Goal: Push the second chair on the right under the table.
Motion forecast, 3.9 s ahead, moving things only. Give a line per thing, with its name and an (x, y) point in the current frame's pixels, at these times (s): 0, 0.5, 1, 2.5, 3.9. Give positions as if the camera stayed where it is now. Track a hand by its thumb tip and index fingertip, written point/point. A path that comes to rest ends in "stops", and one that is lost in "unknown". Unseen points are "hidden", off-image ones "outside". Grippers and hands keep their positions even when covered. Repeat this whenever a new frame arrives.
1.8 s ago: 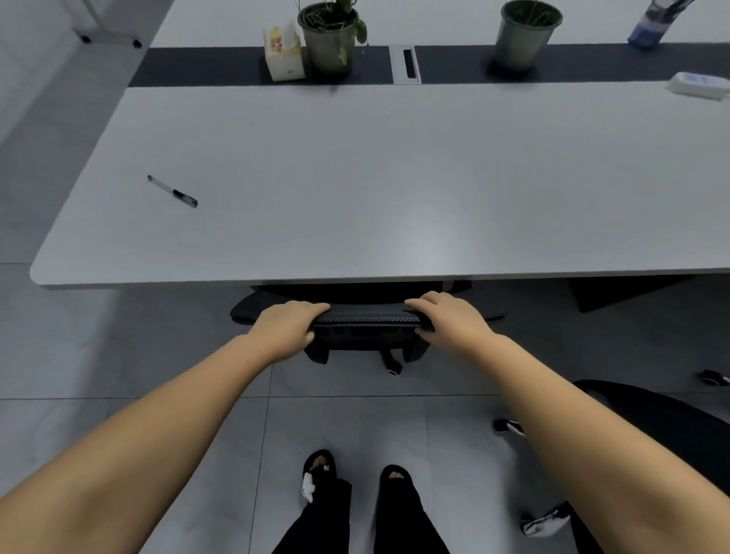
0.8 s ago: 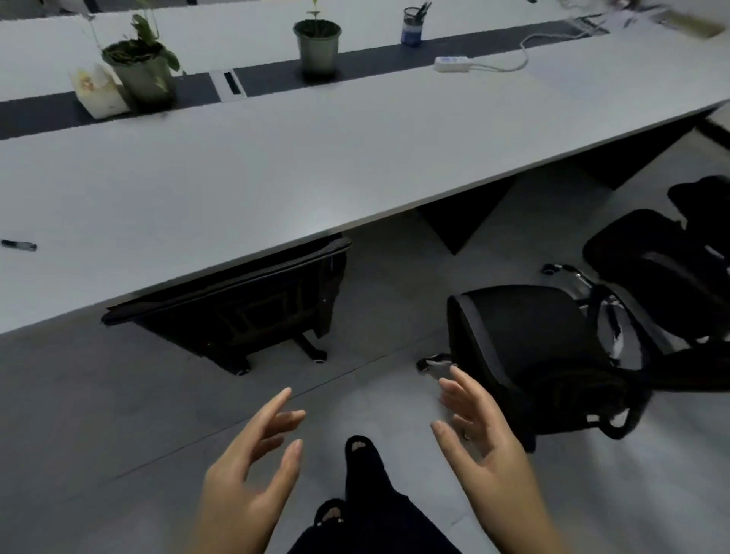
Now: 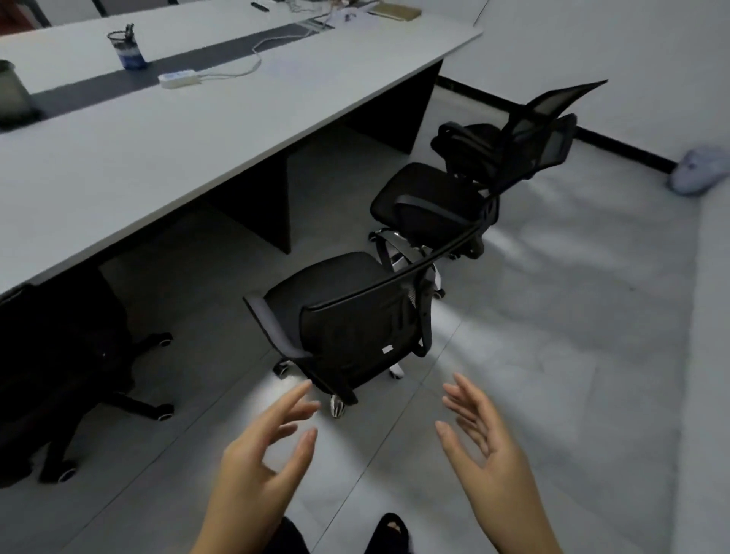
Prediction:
black mesh office chair: (348, 318) (348, 318) (350, 315) (266, 262) (245, 194)
left hand: (311, 440)/(317, 390) (385, 314)/(386, 269) (382, 291)/(372, 270) (239, 226)/(238, 226) (206, 145)/(197, 134)
right hand: (433, 431)/(445, 378) (479, 294)/(486, 255) (444, 261)/(432, 245) (303, 187)/(299, 192) (267, 110)/(253, 101)

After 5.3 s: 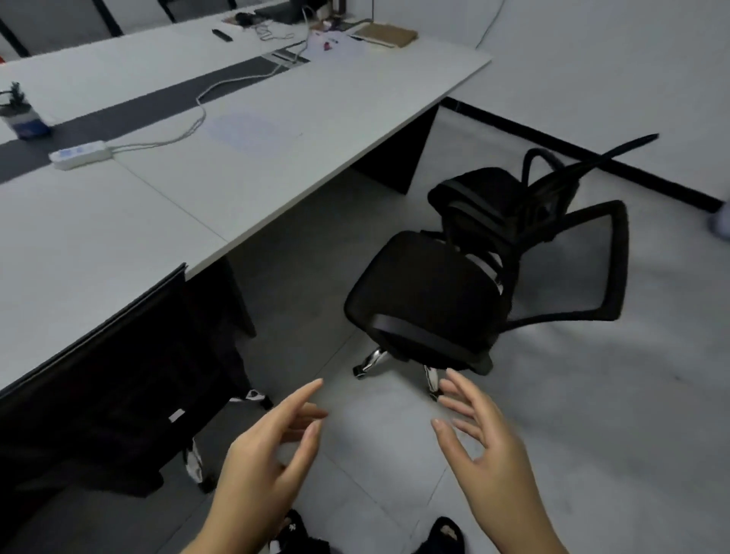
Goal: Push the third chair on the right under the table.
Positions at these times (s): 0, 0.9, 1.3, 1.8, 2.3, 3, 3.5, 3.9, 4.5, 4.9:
black mesh office chair: (456, 299) (456, 299) (456, 299) (456, 299) (458, 298) (398, 275) (366, 250) (348, 237) (333, 243) (325, 251)
left hand: (322, 421)/(331, 379) (614, 296)/(645, 263) (603, 242)/(619, 210) (633, 258)/(615, 244) (589, 296)/(572, 278) (485, 266)/(473, 252) (407, 229)/(402, 218) (363, 201)/(362, 193) (331, 195)/(329, 187) (319, 198)/(320, 191)
right hand: (430, 424)/(440, 374) (725, 313)/outside (688, 230)/(699, 201) (649, 206)/(630, 190) (600, 235)/(580, 234) (518, 218)/(500, 222) (457, 184)/(440, 189) (416, 163)/(399, 167) (385, 154)/(375, 162) (379, 156)/(368, 166)

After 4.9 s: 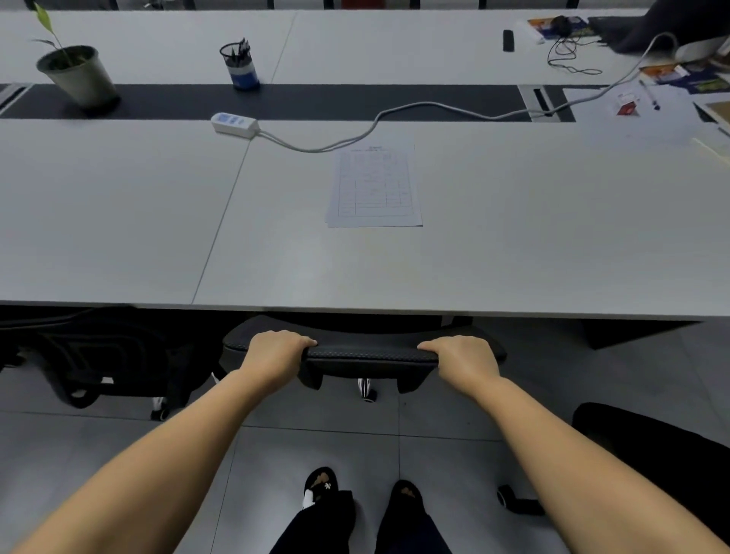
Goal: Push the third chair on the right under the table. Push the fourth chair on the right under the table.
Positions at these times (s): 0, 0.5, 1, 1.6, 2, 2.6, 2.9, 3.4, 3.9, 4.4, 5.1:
black mesh office chair: (365, 354) (367, 355) (376, 341) stops
black mesh office chair: (664, 463) (664, 463) (664, 463) (664, 463) (664, 463) (664, 463) (664, 463) (664, 463) outside outside outside
left hand: (294, 347)/(318, 333) (297, 366)/(319, 342) (297, 412)/(294, 365) (355, 552)/(373, 509) outside unknown
right hand: (445, 357)/(418, 353) (437, 382)/(419, 350) (492, 450)/(487, 379) outside/(529, 518) outside unknown

